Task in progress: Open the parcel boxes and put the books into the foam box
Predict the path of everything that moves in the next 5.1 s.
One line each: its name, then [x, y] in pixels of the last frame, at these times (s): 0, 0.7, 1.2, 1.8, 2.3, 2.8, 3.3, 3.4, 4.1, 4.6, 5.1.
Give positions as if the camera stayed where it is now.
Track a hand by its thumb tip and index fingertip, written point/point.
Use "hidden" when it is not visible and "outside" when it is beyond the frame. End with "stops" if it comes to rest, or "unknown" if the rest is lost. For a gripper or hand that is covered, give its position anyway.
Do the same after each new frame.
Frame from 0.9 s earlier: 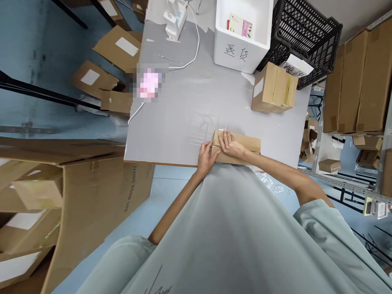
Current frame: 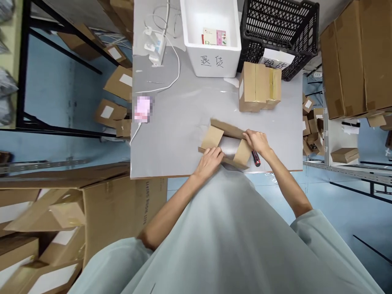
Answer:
cardboard parcel box: [227, 146] [226, 140] [223, 142] [227, 143] [226, 143] [232, 141] [240, 139] [240, 139] [240, 139] [240, 139] [234, 136]
white foam wrapping sheet: [229, 147] [229, 147] [229, 147] [229, 147] [229, 137] [229, 120] [186, 143] [170, 144] [173, 149] [188, 152] [185, 152]
turquoise children's book: hidden hidden hidden hidden hidden [238, 152] [190, 156] [174, 159] [171, 146] [186, 148] [186, 146]
left hand: [219, 158]/[223, 156] [211, 150]/[214, 147] [203, 125]/[204, 114] [213, 136]/[212, 128] [213, 151]/[206, 124] unknown
right hand: [245, 134]/[247, 136] [252, 132]/[251, 125] [234, 149]/[235, 148] [240, 156]/[238, 150] unknown

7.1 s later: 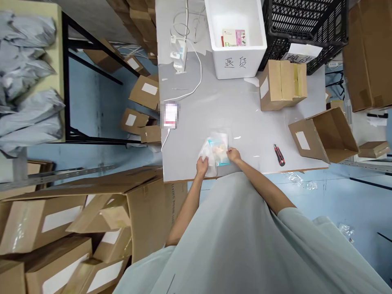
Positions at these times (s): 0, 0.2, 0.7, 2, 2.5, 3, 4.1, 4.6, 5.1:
white foam wrapping sheet: [214, 154] [228, 150] [222, 140] [226, 139] [319, 133] [293, 119] [260, 140] [314, 124] [339, 127]
turquoise children's book: [218, 151] [232, 149] [244, 149] [236, 146] [232, 148] stops
left hand: [208, 157]/[208, 157] [217, 153]/[218, 153] [209, 142]/[208, 136] [232, 145]/[229, 147] [227, 149]/[224, 147] [255, 139]/[250, 132] [256, 141]/[254, 131] [304, 137]/[302, 121] [330, 129]/[333, 124]
right hand: [225, 152]/[227, 150] [244, 150]/[242, 151] [251, 150]/[247, 145] [277, 146]/[276, 147] [351, 138]/[342, 137] [327, 122]/[321, 113] [260, 135]/[258, 130] [301, 138]/[298, 128] [318, 135]/[318, 133]

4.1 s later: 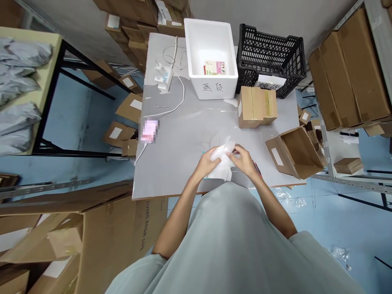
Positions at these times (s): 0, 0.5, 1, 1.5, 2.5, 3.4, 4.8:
white foam wrapping sheet: [222, 158] [271, 144] [304, 146] [296, 157] stops
turquoise children's book: [210, 164] [210, 164] [210, 164] [212, 165] [223, 162] [238, 163] [231, 163]
left hand: [223, 159]/[223, 149] [266, 156]/[264, 140] [295, 147]/[298, 143] [210, 163]/[206, 161] [212, 165]/[214, 162] [232, 171]/[230, 166] [218, 162]/[219, 165]
right hand: [225, 153]/[226, 148] [266, 157]/[262, 147] [291, 152]/[292, 151] [245, 159]/[244, 158] [228, 165]/[229, 160] [252, 166]/[243, 162] [245, 165]/[240, 164]

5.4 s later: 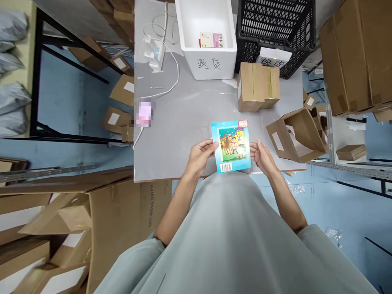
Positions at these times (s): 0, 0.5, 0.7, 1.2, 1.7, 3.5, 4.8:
turquoise children's book: [231, 146] [226, 146] [226, 146] [231, 146] [224, 137] [207, 51] [206, 43]
left hand: [220, 144]/[218, 144] [217, 145]/[211, 143] [216, 145]/[211, 144] [220, 146]/[216, 146] [221, 144]/[216, 140] [189, 49]/[187, 39] [293, 145]/[288, 146]
right hand: [248, 145]/[241, 149] [237, 151]/[241, 148] [238, 150]/[243, 149] [242, 146]/[246, 146] [232, 151]/[228, 144] [211, 43]/[213, 39] [298, 153]/[297, 157]

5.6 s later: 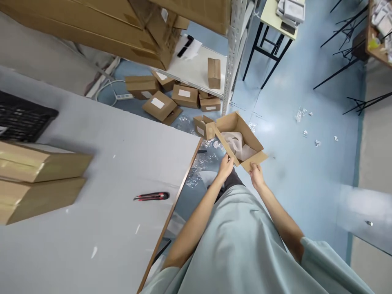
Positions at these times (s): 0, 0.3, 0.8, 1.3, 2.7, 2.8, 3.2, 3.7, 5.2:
cardboard parcel box: [239, 141] [246, 136] [244, 132] [240, 136] stops
white foam wrapping sheet: [238, 145] [244, 137] [243, 131] [244, 128] hidden hidden hidden hidden hidden
long taped parcel box: [34, 196] [34, 196] [34, 196] [34, 196] [34, 196] [34, 196] [2, 201] [86, 241] [108, 262]
small yellow-taped parcel box: [40, 162] [40, 162] [40, 162] [40, 162] [40, 162] [40, 162] [40, 162] [40, 162] outside
left hand: [235, 157]/[235, 156] [243, 149]/[243, 146] [236, 146]/[237, 144] [233, 148]/[233, 149] [8, 263]/[17, 253] [4, 248]/[3, 245] outside outside outside

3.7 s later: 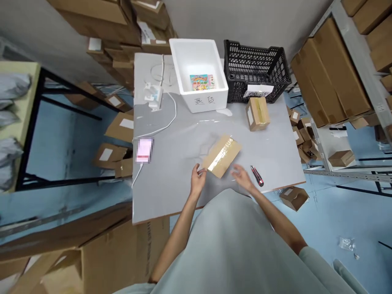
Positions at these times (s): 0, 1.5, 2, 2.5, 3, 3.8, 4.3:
long taped parcel box: [221, 156] [213, 175] [212, 174] [215, 173] [220, 171] [224, 171] [223, 167]
small yellow-taped parcel box: [258, 114] [260, 110] [271, 108] [253, 111] [238, 115] stops
left hand: [206, 169]/[201, 164] [205, 170]/[197, 173] [206, 170]/[197, 172] [206, 171]/[200, 171] [209, 172]/[202, 171] [207, 174]/[206, 174] [214, 186]/[208, 179]
right hand: [230, 172]/[230, 166] [257, 122]/[267, 114] [264, 120]/[277, 114] [250, 124]/[260, 116] [238, 139]/[249, 135] [240, 161]/[239, 164] [240, 178]/[241, 169]

